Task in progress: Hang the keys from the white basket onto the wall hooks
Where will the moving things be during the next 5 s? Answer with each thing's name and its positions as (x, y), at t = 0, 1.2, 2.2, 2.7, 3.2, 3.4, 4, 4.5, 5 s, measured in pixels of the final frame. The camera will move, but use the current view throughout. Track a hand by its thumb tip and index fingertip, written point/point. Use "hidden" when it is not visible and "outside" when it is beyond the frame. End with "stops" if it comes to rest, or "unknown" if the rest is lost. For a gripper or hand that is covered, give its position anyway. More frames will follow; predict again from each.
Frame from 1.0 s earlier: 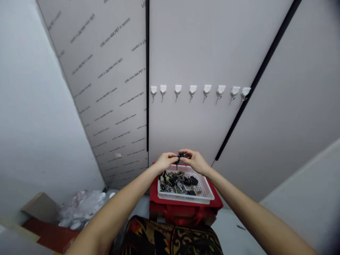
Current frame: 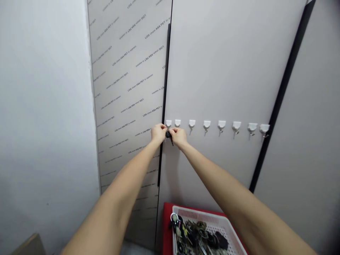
key bunch with yellow-black charm: hidden (205, 240) (199, 212) (179, 154) (178, 141) (179, 143) (176, 142) stops
fanned silver and black keys: hidden hidden hidden (207, 238) (207, 238) (207, 238) (207, 238) (207, 238) (203, 205)
left hand: (165, 130)/(166, 130) (193, 217)/(195, 215) (199, 201)/(200, 205) (181, 145)/(182, 143) (174, 136)/(174, 133) (175, 140)/(176, 136) (193, 223)/(196, 220) (201, 232)/(204, 229) (209, 213)/(206, 203)
right hand: (169, 129)/(167, 132) (212, 246)/(208, 235) (205, 204)/(202, 203) (183, 142)/(181, 144) (178, 129)/(176, 129) (180, 130)/(176, 130) (222, 247)/(213, 241) (215, 233)/(213, 236) (206, 200)/(207, 204)

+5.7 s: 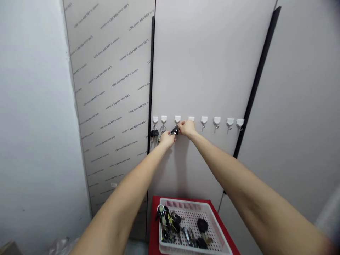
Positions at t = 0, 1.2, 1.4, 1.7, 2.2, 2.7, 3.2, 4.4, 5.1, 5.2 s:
keys on long metal clasp: (194, 239) (195, 230) (196, 211) (193, 178) (195, 169) (190, 144) stops
keys with round black fob: (202, 225) (202, 225) (202, 225) (202, 225) (202, 225) (202, 225) (202, 225) (204, 158) (201, 136) (202, 137)
left hand: (175, 136)/(173, 133) (192, 237)/(194, 224) (196, 208)/(197, 203) (188, 175)/(189, 174) (193, 149)/(194, 146) (189, 150)/(190, 146) (190, 169)/(190, 164) (206, 160)/(205, 157) (195, 156)/(192, 149) (185, 170)/(185, 163)
right hand: (179, 126)/(177, 128) (198, 228)/(198, 233) (197, 200)/(198, 204) (197, 170)/(198, 174) (193, 153)/(192, 158) (190, 132)/(190, 136) (197, 157)/(195, 154) (209, 152)/(205, 153) (210, 131)/(205, 128) (211, 136)/(206, 132)

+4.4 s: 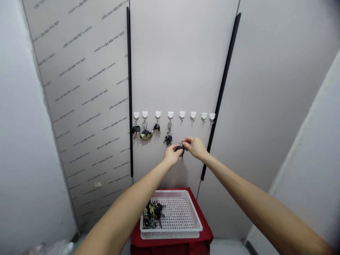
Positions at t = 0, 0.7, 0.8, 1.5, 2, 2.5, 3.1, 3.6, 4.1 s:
keys with round black fob: (181, 149) (179, 130) stops
black keys on ring and clip: (142, 202) (142, 202) (142, 202) (144, 204) (158, 176) (172, 164) (188, 144) (191, 133) (191, 135)
left hand: (181, 151)/(182, 148) (172, 148)/(171, 142) (164, 162)/(164, 156) (144, 198)/(144, 200) (156, 168)/(154, 171) (170, 158)/(170, 160) (185, 139)/(186, 141) (187, 132)/(188, 129) (179, 153)/(180, 149)
right hand: (184, 144)/(181, 145) (186, 125)/(183, 123) (186, 129)/(183, 126) (149, 197)/(148, 203) (166, 184)/(164, 176) (177, 169)/(174, 166) (194, 132)/(196, 132) (195, 121)/(195, 122) (194, 139)/(192, 135)

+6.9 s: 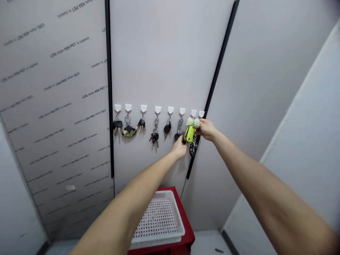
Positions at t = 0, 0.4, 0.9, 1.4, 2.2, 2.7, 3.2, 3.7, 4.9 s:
key bunch with neon fob: (191, 134) (195, 132) (194, 130) (197, 127) (189, 131) (191, 134) stops
small ring of dark keys: hidden (189, 141) (184, 136) (186, 135) (183, 147) (191, 152) (212, 135) (203, 127) (199, 126)
left hand: (188, 146)/(185, 135) (187, 133)/(189, 135) (184, 127)/(185, 130) (188, 126)/(188, 130) (183, 138)/(186, 141) (191, 147)/(194, 150) (206, 135)/(204, 130) (197, 140)/(196, 134) (150, 155)/(134, 122)
right hand: (195, 124)/(196, 124) (195, 123)/(196, 122) (200, 119)/(199, 119) (200, 113)/(198, 114) (195, 117)/(193, 120) (198, 140)/(194, 138) (211, 127)/(209, 129) (206, 121)/(205, 123) (163, 155)/(181, 124)

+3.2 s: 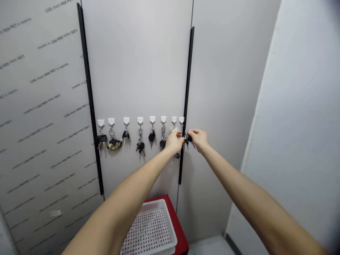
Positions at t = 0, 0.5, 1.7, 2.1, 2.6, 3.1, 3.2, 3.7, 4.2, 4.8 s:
fanned silver and black keys: (126, 135) (126, 135) (126, 135) (126, 135) (126, 135) (125, 134) (124, 134) (116, 139) (125, 184) (130, 224)
small ring of dark keys: (189, 139) (183, 132) stops
left hand: (184, 139)/(183, 134) (177, 145)/(177, 139) (121, 166)/(108, 136) (120, 166)/(110, 138) (104, 148)/(102, 139) (112, 141)/(107, 136) (109, 140)/(107, 137) (102, 137)/(105, 136) (99, 135)/(100, 134) (101, 134)/(101, 134)
right hand: (187, 132)/(187, 133) (185, 126)/(185, 128) (133, 164)/(150, 134) (129, 167)/(145, 136) (124, 141)/(127, 136) (123, 133)/(125, 135) (124, 131)/(126, 134) (118, 135)/(119, 137) (127, 181)/(127, 183) (103, 141)/(104, 137)

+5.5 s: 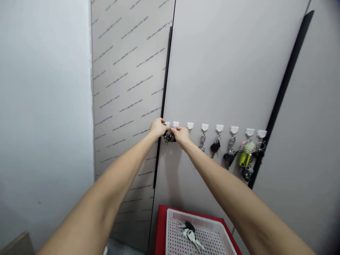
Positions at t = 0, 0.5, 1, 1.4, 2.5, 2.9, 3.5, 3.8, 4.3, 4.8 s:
small bunch of black-headed keys: (166, 132) (167, 137) (166, 137) (166, 136) (165, 127) (163, 126) (164, 130) (165, 125) (165, 130) (164, 138)
key bunch with yellow-black charm: (171, 137) (173, 139) (173, 142) (171, 142) (166, 137) (169, 146) (186, 175) (190, 177) (197, 184) (202, 205)
left hand: (168, 129)/(165, 125) (171, 132)/(167, 131) (166, 133)/(164, 132) (166, 133)/(164, 128) (163, 125)/(164, 121) (163, 122)/(165, 118) (162, 126)/(164, 123) (163, 118)/(167, 115) (162, 121)/(165, 119) (161, 131)/(159, 127)
right hand: (171, 129)/(169, 133) (175, 130)/(174, 134) (176, 132)/(174, 135) (176, 130)/(174, 133) (170, 124)/(170, 128) (172, 132)/(171, 136) (185, 159)/(187, 164) (191, 163)/(192, 169) (197, 168)/(198, 174) (202, 189)/(204, 196)

